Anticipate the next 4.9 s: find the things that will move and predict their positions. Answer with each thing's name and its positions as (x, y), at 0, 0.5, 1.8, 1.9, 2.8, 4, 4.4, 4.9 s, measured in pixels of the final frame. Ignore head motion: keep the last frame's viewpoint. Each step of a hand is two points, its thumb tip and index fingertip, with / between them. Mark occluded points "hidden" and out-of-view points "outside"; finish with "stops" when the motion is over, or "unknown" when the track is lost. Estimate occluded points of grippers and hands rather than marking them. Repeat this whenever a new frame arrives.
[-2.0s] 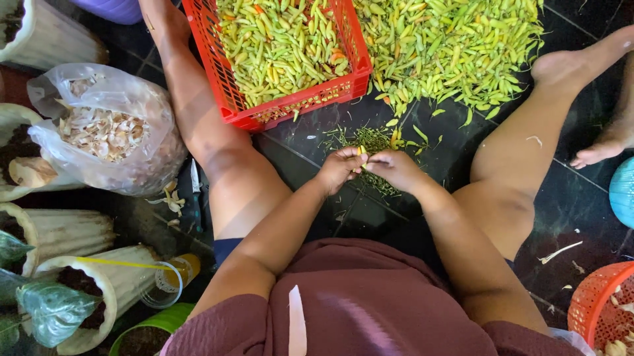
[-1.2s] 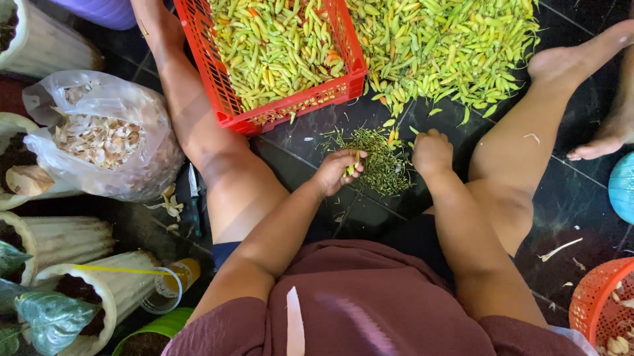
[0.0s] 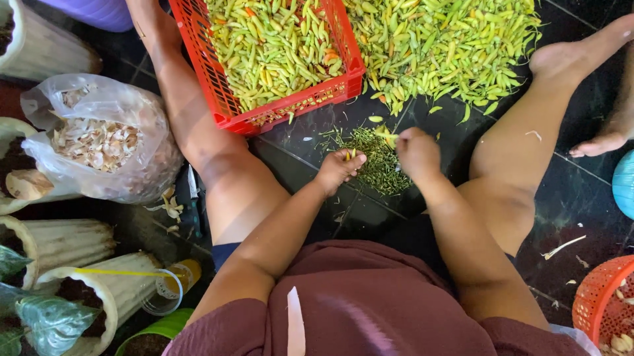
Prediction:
small handful of green chilies: (350, 157) (348, 165) (344, 162) (343, 161) (336, 153) (350, 167) (349, 163) (350, 171)
pale green chili pepper: hidden hidden (367, 128) (354, 142) hidden hidden hidden hidden
left hand: (363, 158)/(360, 157) (352, 145)/(352, 155) (350, 155)/(352, 153) (349, 150)/(351, 150) (347, 147)/(345, 147) (356, 151)/(356, 154) (353, 147)/(354, 150) (361, 159)/(358, 163)
right hand: (398, 143)/(402, 143) (373, 165)/(374, 166) (372, 134)/(381, 134) (359, 146)/(363, 147) (350, 156)/(355, 156) (365, 164)/(366, 168) (392, 150)/(400, 146) (363, 167)/(367, 173)

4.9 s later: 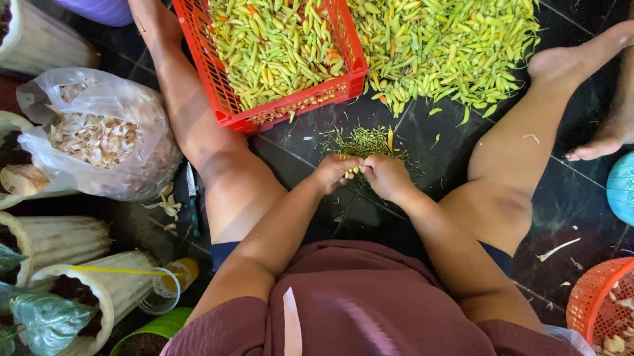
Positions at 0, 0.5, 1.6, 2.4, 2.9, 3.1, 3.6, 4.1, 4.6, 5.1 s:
small handful of green chilies: (351, 171) (349, 166) (346, 163) (351, 165) (338, 160) (339, 163) (292, 56) hidden hidden hidden
orange chili pepper: (390, 139) (390, 139) hidden (358, 166) (347, 148) (345, 155) hidden hidden hidden hidden
cluster of green chilies with stems: hidden hidden hidden hidden hidden hidden hidden (414, 83) (394, 122) (394, 122)
left hand: (361, 160)/(359, 163) (357, 162)/(359, 154) (357, 160)/(357, 150) (359, 164)/(357, 165) (345, 148)/(350, 139) (344, 148)/(349, 144) (285, 34)/(290, 18) (332, 104)/(331, 91) (369, 163)/(368, 154) (362, 159)/(360, 159)
right hand: (364, 167)/(368, 174) (397, 154)/(404, 151) (388, 137)/(395, 136) (365, 147)/(367, 151) (365, 173)/(369, 171) (367, 156)/(364, 151) (406, 125)/(401, 122) (391, 94)/(419, 61) (406, 125)/(409, 117) (370, 165)/(369, 162)

